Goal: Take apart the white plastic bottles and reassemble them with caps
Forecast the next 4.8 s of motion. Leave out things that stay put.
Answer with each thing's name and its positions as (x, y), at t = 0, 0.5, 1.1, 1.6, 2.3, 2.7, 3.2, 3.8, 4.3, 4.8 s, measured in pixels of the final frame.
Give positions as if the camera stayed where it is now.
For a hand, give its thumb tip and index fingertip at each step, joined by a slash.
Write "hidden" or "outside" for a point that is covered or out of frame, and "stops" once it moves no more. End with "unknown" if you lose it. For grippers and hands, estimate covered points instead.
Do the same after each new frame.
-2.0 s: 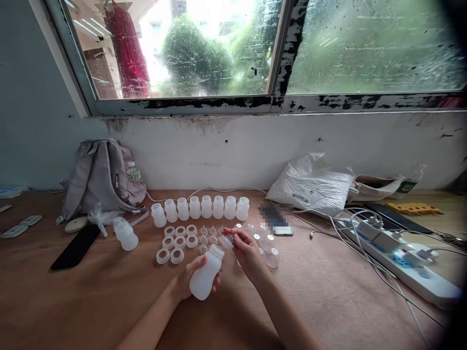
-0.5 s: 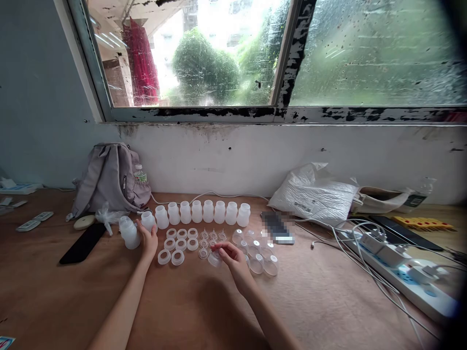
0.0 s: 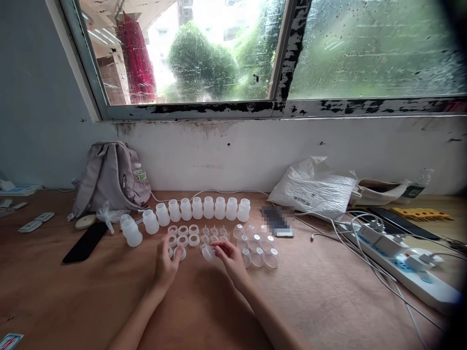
white plastic bottle: (132, 233) (132, 233) (132, 233) (132, 233) (132, 233) (132, 233) (130, 230) (205, 277) (216, 292) (202, 307)
white screw ring: (207, 253) (202, 263) (201, 268) (195, 257) (192, 254) stops
clear silicone nipple: (212, 250) (205, 260) (204, 264) (219, 255) (222, 247) (222, 246) hidden hidden hidden (223, 258)
white screw ring: (128, 225) (128, 225) (128, 225) (128, 225) (128, 225) (128, 225) (128, 223) (214, 259) (225, 267) (219, 278)
clear dome cap: (125, 221) (125, 221) (125, 221) (125, 221) (125, 221) (125, 221) (126, 220) (220, 250) (230, 255) (244, 239)
left hand: (179, 246)/(173, 231) (200, 270)/(204, 256) (201, 276)/(203, 260) (195, 263)/(196, 250) (192, 257)/(189, 239) (192, 254)/(190, 236) (140, 229)/(122, 228) (214, 283)/(212, 276) (221, 283)/(222, 293) (200, 285)/(221, 300)
right hand: (216, 247)/(213, 246) (205, 260)/(205, 259) (207, 263)/(204, 267) (220, 256)/(215, 248) (229, 255)/(221, 239) (226, 253)/(221, 238) (219, 252)/(215, 238) (217, 252)/(212, 244) (232, 250)/(226, 250) (251, 232)/(240, 226)

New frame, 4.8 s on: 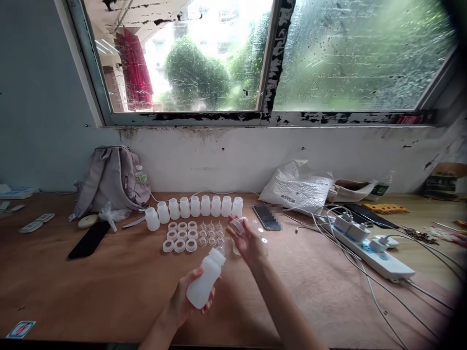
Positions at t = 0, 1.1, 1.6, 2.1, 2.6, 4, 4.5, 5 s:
white plastic bottle: (204, 283) (209, 234) (214, 246) (202, 247) (210, 250) (144, 224) stops
white screw ring: (217, 258) (214, 224) (221, 235) (212, 228) (222, 226) (213, 232) (209, 238) (206, 240)
clear silicone nipple: (221, 248) (217, 219) (216, 222) (215, 225) (226, 224) (217, 231) (212, 238) (210, 240)
clear dome cap: (237, 227) hidden (270, 236) stops
left hand: (201, 264)/(219, 276) (214, 239)/(210, 230) (220, 249)/(219, 250) (198, 236)/(214, 246) (206, 239)/(222, 252) (180, 227)/(171, 214) (210, 244)/(210, 232) (208, 248)/(210, 235)
right hand: (243, 220)/(234, 217) (249, 224)/(248, 221) (216, 230)/(218, 233) (220, 227)/(219, 226) (230, 221)/(225, 222) (222, 228)/(218, 229) (212, 236)/(212, 236) (212, 241)/(211, 243)

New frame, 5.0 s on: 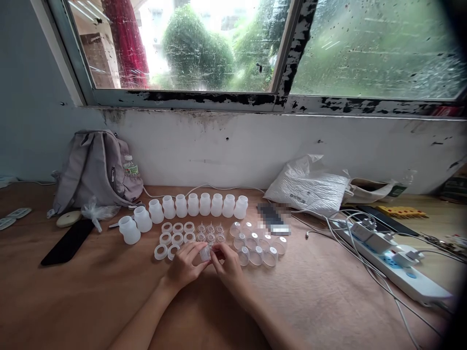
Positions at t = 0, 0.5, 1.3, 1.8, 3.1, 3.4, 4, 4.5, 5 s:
white screw ring: (187, 252) (187, 252) (187, 252) (187, 252) (188, 252) (187, 253) (196, 254) (201, 261) (200, 264)
white screw ring: (205, 253) (206, 255) (158, 232) (154, 236) stops
clear silicone nipple: (209, 250) (211, 252) (207, 254) (205, 258) (202, 259) (201, 260) stops
left hand: (207, 261)/(210, 245) (207, 262)/(210, 247) (163, 231)/(156, 219) (156, 235)/(158, 228) (189, 247)/(192, 249) (192, 256)/(189, 256) (197, 259)/(199, 255) (203, 267)/(206, 261) (204, 269)/(207, 259)
right hand: (212, 253)/(210, 254) (216, 255)/(214, 255) (212, 257)/(210, 253) (212, 262)/(209, 259) (210, 263)/(203, 259) (204, 263)/(202, 258) (205, 267)/(204, 262) (216, 265)/(206, 253) (216, 266)/(207, 254)

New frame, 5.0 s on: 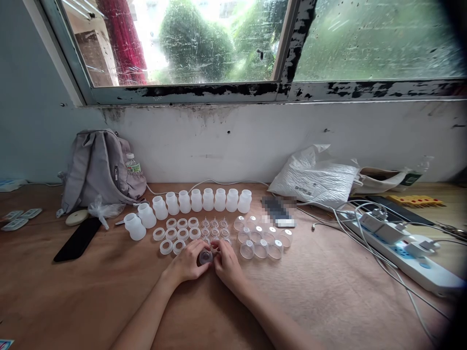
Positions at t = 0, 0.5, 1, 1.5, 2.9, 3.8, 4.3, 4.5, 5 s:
white plastic bottle: (135, 227) (135, 227) (135, 227) (135, 227) (135, 227) (135, 227) (134, 225) (133, 225) (191, 241)
white screw ring: (205, 258) (207, 259) (213, 252) (216, 252) (206, 245) (214, 237) (213, 239) (213, 241) (217, 238)
clear silicone nipple: (206, 258) (207, 256) (214, 249) (216, 251) (212, 246) (220, 236) (219, 239) (219, 240) (223, 238)
left hand: (209, 263)/(212, 253) (208, 253)/(209, 253) (209, 244)/(214, 243) (212, 257)/(218, 248) (202, 238)/(209, 241) (196, 234)/(192, 225) (145, 225)/(122, 222) (145, 225)/(130, 223) (189, 245)/(189, 234)
right hand: (221, 259)/(211, 248) (220, 258)/(211, 248) (217, 250)/(219, 251) (218, 252)/(218, 246) (217, 244)/(215, 249) (222, 239)/(222, 243) (222, 240)/(222, 242) (223, 241)/(222, 243) (228, 238)/(226, 238)

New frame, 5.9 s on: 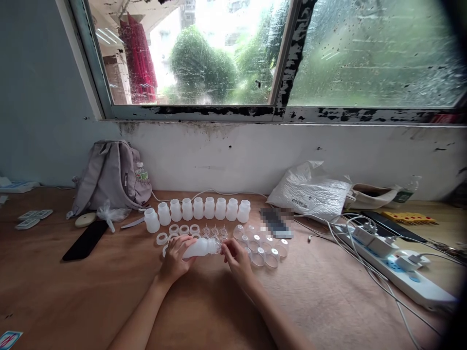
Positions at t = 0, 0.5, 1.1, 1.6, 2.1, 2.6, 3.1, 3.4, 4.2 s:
white plastic bottle: (198, 249) (200, 252) (200, 255) (205, 257) (204, 257) (205, 259) (200, 256) (198, 251) (201, 261)
white screw ring: (213, 247) (215, 247) (215, 251) (220, 254) (219, 253) (218, 255) (215, 253) (211, 245) (218, 255)
clear dome cap: hidden hidden hidden hidden hidden hidden (243, 251) (234, 238) (226, 255)
left hand: (193, 252)/(197, 240) (199, 259)/(201, 242) (201, 262)/(203, 245) (204, 264)/(206, 247) (205, 265)/(205, 247) (206, 270)/(204, 250) (200, 256)/(201, 247) (197, 251)/(198, 244) (195, 257)/(201, 255)
right hand: (223, 245)/(223, 251) (225, 241)/(223, 249) (217, 254)/(216, 248) (218, 249)/(219, 255) (216, 251)/(218, 248) (230, 250)/(229, 248) (239, 250)/(243, 247) (242, 235)/(239, 230) (230, 253)/(229, 254)

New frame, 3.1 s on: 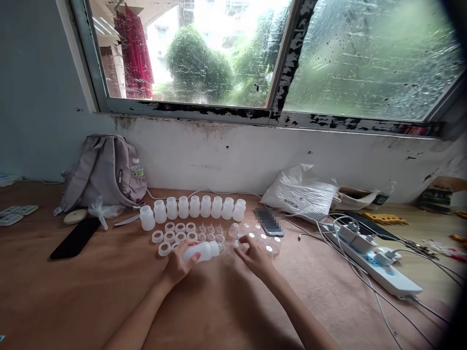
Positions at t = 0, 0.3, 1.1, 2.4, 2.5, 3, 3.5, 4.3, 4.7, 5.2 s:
white plastic bottle: (198, 253) (196, 247) (199, 258) (143, 221) (137, 225) stops
white screw ring: (214, 249) (210, 242) (216, 252) (138, 211) (133, 215) stops
clear silicone nipple: hidden hidden hidden (222, 245) (222, 245) (222, 245) (222, 245) (213, 256) (210, 257) (211, 262)
clear silicone nipple: (221, 247) (217, 239) (224, 250) (136, 207) (131, 210) stops
clear dome cap: (240, 248) (232, 235) (224, 251) (136, 207) (131, 210) stops
white screw ring: hidden hidden hidden (178, 248) (178, 248) (178, 248) (177, 249) (201, 241) (210, 256) (211, 262)
left hand: (198, 252)/(199, 244) (195, 248)/(195, 241) (193, 254)/(199, 252) (149, 227)/(141, 218) (142, 230)/(133, 221) (141, 231)/(124, 222) (177, 255)/(176, 250) (203, 248)/(201, 236) (213, 265)/(215, 248) (215, 274)/(216, 258)
right hand: (235, 246)/(239, 244) (240, 232)/(236, 227) (227, 250)/(226, 251) (232, 242)/(226, 239) (229, 242)/(224, 240) (226, 245)/(225, 243) (226, 250)/(223, 249) (220, 260)/(211, 257) (226, 253)/(221, 254) (223, 254)/(218, 255)

